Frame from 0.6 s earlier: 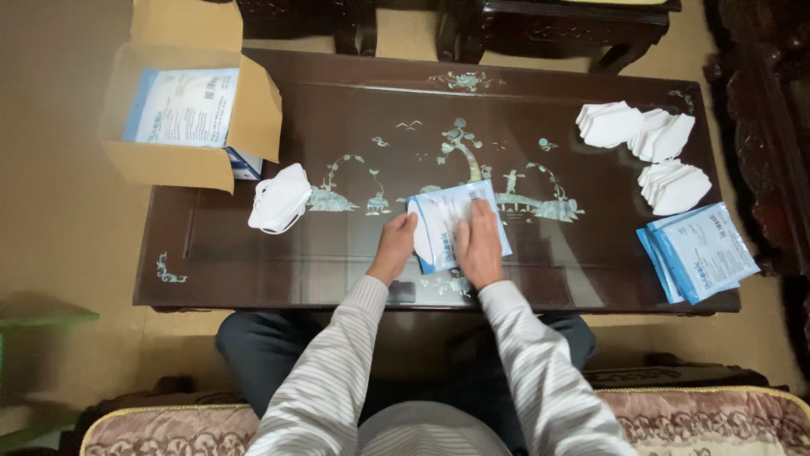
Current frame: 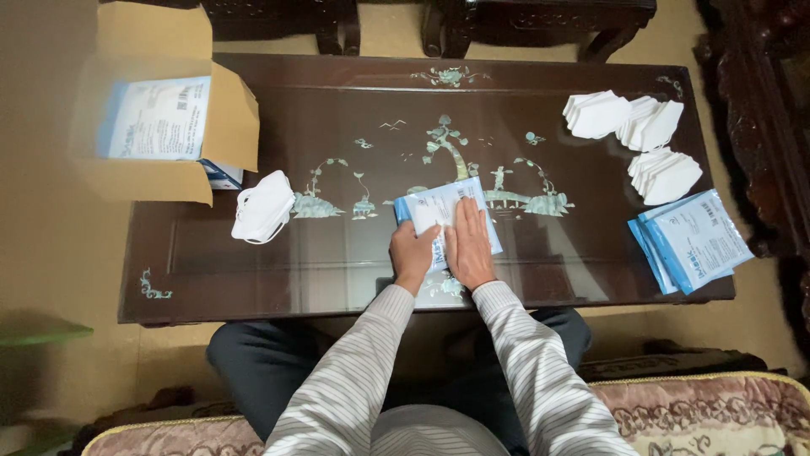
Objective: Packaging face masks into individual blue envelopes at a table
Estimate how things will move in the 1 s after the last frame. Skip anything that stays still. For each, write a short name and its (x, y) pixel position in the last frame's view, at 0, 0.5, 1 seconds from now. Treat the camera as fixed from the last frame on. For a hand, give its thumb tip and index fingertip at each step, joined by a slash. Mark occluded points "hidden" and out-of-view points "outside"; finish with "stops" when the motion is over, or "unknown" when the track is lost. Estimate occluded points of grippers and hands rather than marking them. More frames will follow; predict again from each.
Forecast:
blue and white mask envelope: (448, 224) (448, 224) (488, 213)
left hand: (440, 229)/(424, 236) (435, 223)/(428, 222) (394, 225)/(386, 219)
right hand: (447, 230)/(458, 201) (443, 230)/(450, 206) (481, 215)/(493, 194)

